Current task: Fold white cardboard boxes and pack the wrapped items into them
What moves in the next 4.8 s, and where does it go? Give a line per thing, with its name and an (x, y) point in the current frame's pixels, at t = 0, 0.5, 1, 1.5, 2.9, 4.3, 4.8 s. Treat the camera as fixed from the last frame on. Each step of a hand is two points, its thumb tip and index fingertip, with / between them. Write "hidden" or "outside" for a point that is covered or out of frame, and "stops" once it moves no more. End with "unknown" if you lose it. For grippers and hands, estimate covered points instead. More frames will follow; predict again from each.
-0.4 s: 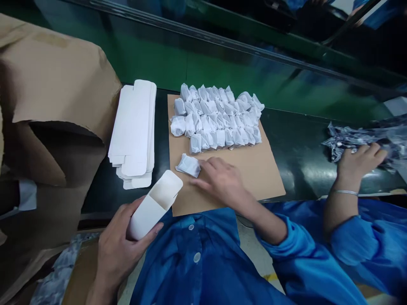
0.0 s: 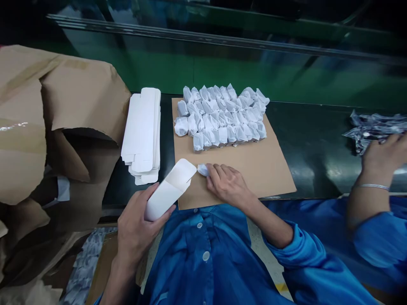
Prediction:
white cardboard box: (169, 191) (186, 193) (192, 190) (201, 176) (353, 155) (353, 155) hidden
white cardboard box: (146, 130) (146, 130) (146, 130) (146, 130) (202, 182) (196, 170) (184, 171)
small white wrapped item: (203, 170) (210, 180) (209, 174) hidden hidden hidden hidden
left hand: (171, 204)/(158, 186) (179, 200)/(173, 183) (189, 199)/(181, 177) (202, 188)/(187, 166) (187, 181)/(177, 158) (228, 190)/(167, 152) (211, 170)/(144, 131)
right hand: (209, 176)/(206, 167) (217, 185)/(207, 179) (211, 172)/(208, 166) (226, 177)/(216, 153) (218, 192)/(206, 173) (212, 191)/(218, 164) (194, 223)/(201, 168)

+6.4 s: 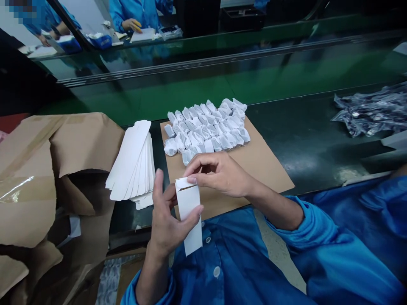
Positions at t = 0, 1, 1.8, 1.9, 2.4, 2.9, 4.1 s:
white cardboard box: (189, 215) (206, 223) (170, 205) (166, 205) (145, 208) (163, 204) (252, 159)
small white wrapped item: (188, 158) (188, 158) (182, 154) (177, 152) (198, 181) (205, 173) hidden
left hand: (200, 207)/(161, 170) (198, 206)/(184, 191) (176, 220)/(161, 206) (167, 224)/(157, 207) (152, 220)/(140, 208) (165, 215)/(150, 204) (180, 189)/(149, 164)
right hand: (185, 182)/(183, 180) (202, 206)/(193, 187) (183, 161)/(185, 168) (177, 164)/(176, 168) (198, 176)/(202, 166) (211, 165)/(201, 163) (251, 157)/(250, 148)

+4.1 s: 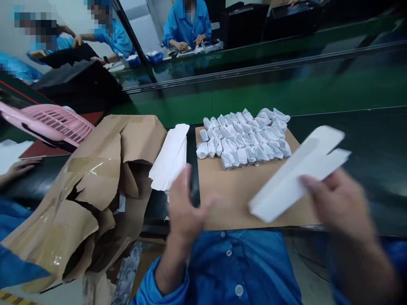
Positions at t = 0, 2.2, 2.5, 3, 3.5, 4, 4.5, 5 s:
white cardboard box: (298, 176) (236, 220) (233, 212) (239, 214) (217, 204) (218, 219) (224, 223) (224, 225)
left hand: (217, 192)/(193, 163) (210, 222)/(212, 203) (207, 215)/(209, 205) (206, 214)/(206, 210) (235, 206)/(198, 177) (230, 216)/(218, 193) (238, 220)/(213, 187) (236, 219)/(222, 185)

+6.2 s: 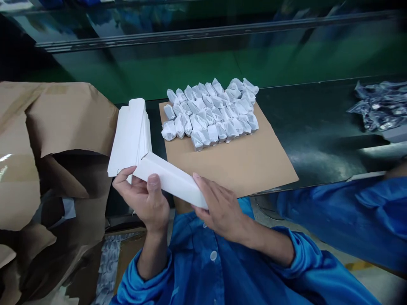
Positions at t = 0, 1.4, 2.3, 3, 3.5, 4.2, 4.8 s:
white cardboard box: (173, 180) (142, 193) (164, 189) (172, 184) (306, 145) (330, 145) (330, 145)
white cardboard box: (130, 136) (130, 136) (130, 136) (130, 136) (129, 146) (181, 180) (198, 188)
small white wrapped item: (197, 140) (180, 182) (193, 160) hidden hidden hidden hidden
left hand: (157, 183)/(131, 171) (156, 205)/(139, 193) (166, 199)/(153, 185) (170, 193)/(157, 179) (133, 158)/(99, 146) (157, 201)/(147, 174) (172, 190)/(169, 180)
right hand: (196, 205)/(194, 176) (187, 193)/(177, 176) (196, 170)/(190, 152) (196, 181)/(182, 168) (309, 125)/(295, 128) (186, 171)/(174, 157) (201, 202)/(192, 171)

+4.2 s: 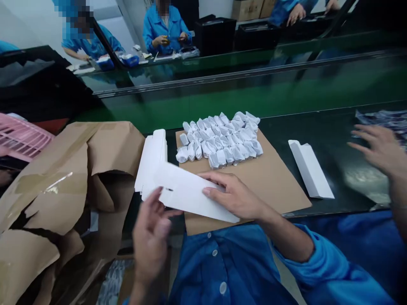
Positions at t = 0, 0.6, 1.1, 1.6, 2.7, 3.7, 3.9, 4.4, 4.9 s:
white cardboard box: (194, 194) (208, 203) (197, 198) (182, 190) (198, 204) (207, 218) (206, 214) (186, 198) (193, 209)
left hand: (174, 212)/(167, 188) (186, 204)/(183, 195) (174, 203)/(172, 195) (211, 200)/(160, 174) (212, 211)/(175, 173) (216, 216)/(199, 180) (209, 207)/(189, 177) (169, 185)/(157, 172) (202, 211)/(200, 193)
right hand: (199, 186)/(188, 175) (211, 217)/(203, 187) (223, 199)/(214, 183) (207, 221)/(208, 177) (198, 196)/(196, 190) (210, 208)/(197, 202) (204, 212)/(192, 195) (203, 229)/(200, 192) (214, 161)/(212, 166)

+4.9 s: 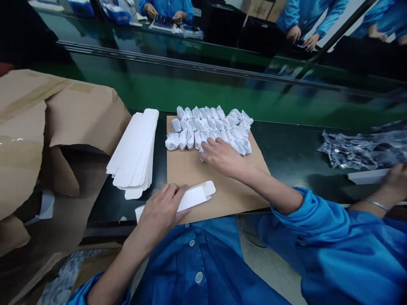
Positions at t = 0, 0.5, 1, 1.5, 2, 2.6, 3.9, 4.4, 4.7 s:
white cardboard box: (181, 201) (173, 193) (177, 197) (182, 200) (236, 174) (308, 167) hidden hidden hidden
white cardboard box: (137, 147) (137, 147) (137, 147) (137, 147) (137, 147) (169, 137) (200, 180) (187, 201) (182, 202)
small white wrapped item: (203, 153) (207, 175) (203, 182) hidden hidden hidden hidden hidden hidden
left hand: (187, 202)/(187, 185) (170, 203)/(164, 191) (174, 201)/(170, 188) (178, 204)/(175, 190) (227, 202)/(219, 166) (163, 165)/(153, 154) (200, 224)/(152, 170) (202, 195)/(193, 172) (204, 196)/(195, 185)
right hand: (207, 153)/(204, 158) (205, 184)/(201, 170) (211, 186)/(199, 176) (199, 184)/(192, 171) unknown

